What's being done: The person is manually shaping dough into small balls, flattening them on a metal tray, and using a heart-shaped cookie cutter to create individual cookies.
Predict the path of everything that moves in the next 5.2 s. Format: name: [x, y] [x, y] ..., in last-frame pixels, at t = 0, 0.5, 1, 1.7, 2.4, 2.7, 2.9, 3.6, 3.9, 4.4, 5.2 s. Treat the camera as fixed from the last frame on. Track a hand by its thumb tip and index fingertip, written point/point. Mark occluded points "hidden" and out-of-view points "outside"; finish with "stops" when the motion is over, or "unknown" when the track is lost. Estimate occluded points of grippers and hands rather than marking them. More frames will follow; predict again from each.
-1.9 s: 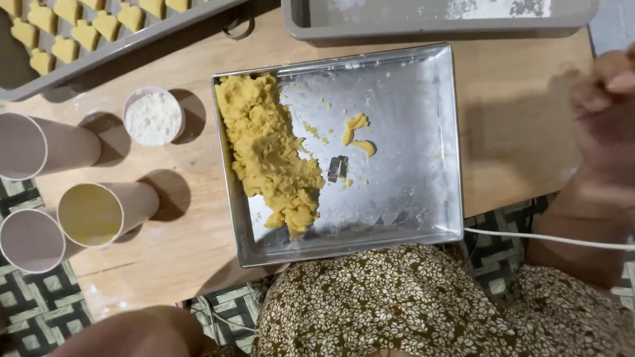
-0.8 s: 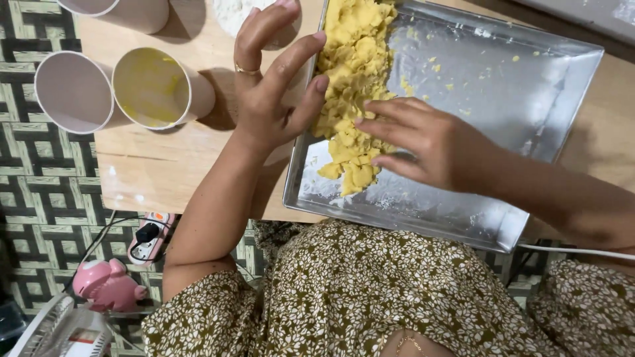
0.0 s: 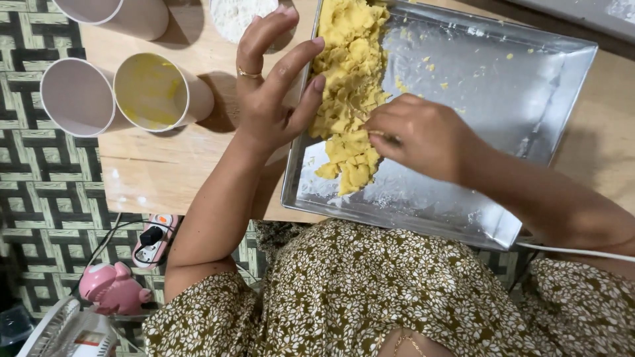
small piece of yellow dough: [377, 133] [466, 92] [477, 94] [471, 97] [456, 102] [471, 97] [473, 97] [474, 94] [474, 92] [474, 91] [506, 105]
right hand: [372, 136]/[367, 130] [490, 109]/[469, 88] [501, 102]/[491, 84] [464, 118]/[478, 74] [464, 118]/[463, 92] [486, 114]/[477, 84] [477, 114]/[487, 75] [461, 146]/[498, 75] [452, 153]/[476, 85] [470, 102]/[465, 84] [493, 87]/[478, 80]

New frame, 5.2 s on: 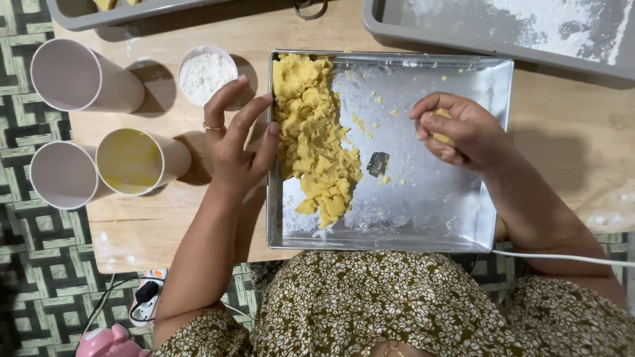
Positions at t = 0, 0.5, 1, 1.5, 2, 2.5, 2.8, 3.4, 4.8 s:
small piece of yellow dough: [443, 127] [428, 119] [453, 114] [442, 110] [456, 107] [466, 121] [459, 107] [458, 101] [446, 106]
right hand: [426, 116]/[414, 111] [436, 118]/[419, 95] [441, 110]/[428, 97] [469, 88]/[429, 81] [444, 107]/[430, 96] [479, 80]/[460, 123] [439, 107]/[432, 102] [441, 108]/[429, 85] [436, 125]/[431, 89]

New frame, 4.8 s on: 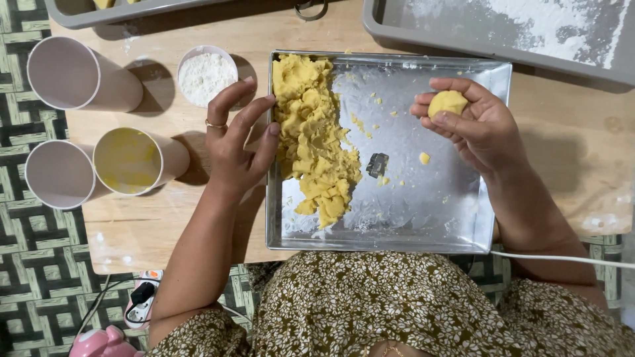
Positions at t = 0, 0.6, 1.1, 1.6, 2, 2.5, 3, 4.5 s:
small piece of yellow dough: [447, 105] [447, 104] [450, 103] [428, 105] stops
right hand: [437, 124]/[433, 89] [458, 100]/[437, 81] [444, 111]/[439, 85] [441, 125]/[435, 76] [426, 125]/[431, 86] [413, 153]/[429, 92] [418, 145]/[441, 81] [412, 144]/[434, 83]

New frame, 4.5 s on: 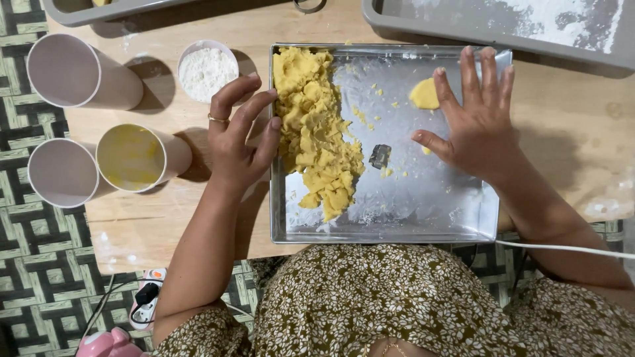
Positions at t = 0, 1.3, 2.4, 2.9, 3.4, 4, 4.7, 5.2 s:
small metal cookie cutter: [380, 156] [380, 156] [376, 153] [403, 136] [409, 146] [437, 105] [433, 94] [435, 95]
right hand: [412, 139]/[433, 76] [407, 142]/[428, 79] [391, 161]/[371, 150] [436, 130]/[421, 117] [419, 144]/[421, 116] [430, 119]/[430, 96] [430, 113]/[429, 78] [432, 108]/[427, 71]

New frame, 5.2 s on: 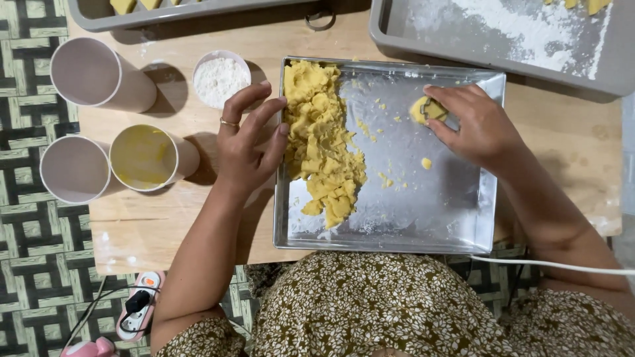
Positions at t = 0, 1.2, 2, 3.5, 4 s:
right hand: [431, 123]/[426, 88] [430, 121]/[425, 88] [433, 120]/[424, 94] [443, 103]/[438, 89] [436, 95]/[416, 87]

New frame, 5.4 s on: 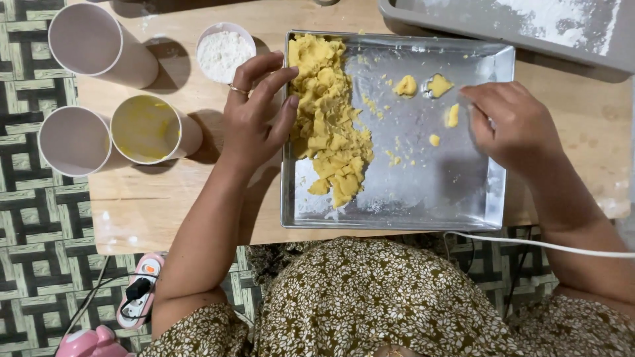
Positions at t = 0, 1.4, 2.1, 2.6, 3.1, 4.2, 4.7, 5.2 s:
small piece of yellow dough: [440, 85] [440, 85] [435, 87] [435, 88] [434, 90] [439, 97] [411, 109] [409, 121]
small metal cookie cutter: [437, 86] [437, 86] [432, 88] [427, 90] [432, 91] [441, 97] [416, 106] [415, 116]
left hand: [292, 95]/[293, 72] [290, 92]/[292, 72] [290, 90]/[293, 68] [291, 85]/[295, 61] [280, 91]/[301, 58] [376, 111]/[373, 68] [416, 125]/[417, 90] [424, 137]/[421, 95]
right hand: [478, 111]/[461, 91] [364, 130]/[350, 120] [436, 99]/[428, 70] [430, 98]/[424, 81] [432, 98]/[426, 77] [454, 99]/[435, 81] [407, 121]/[405, 75] [420, 112]/[409, 80]

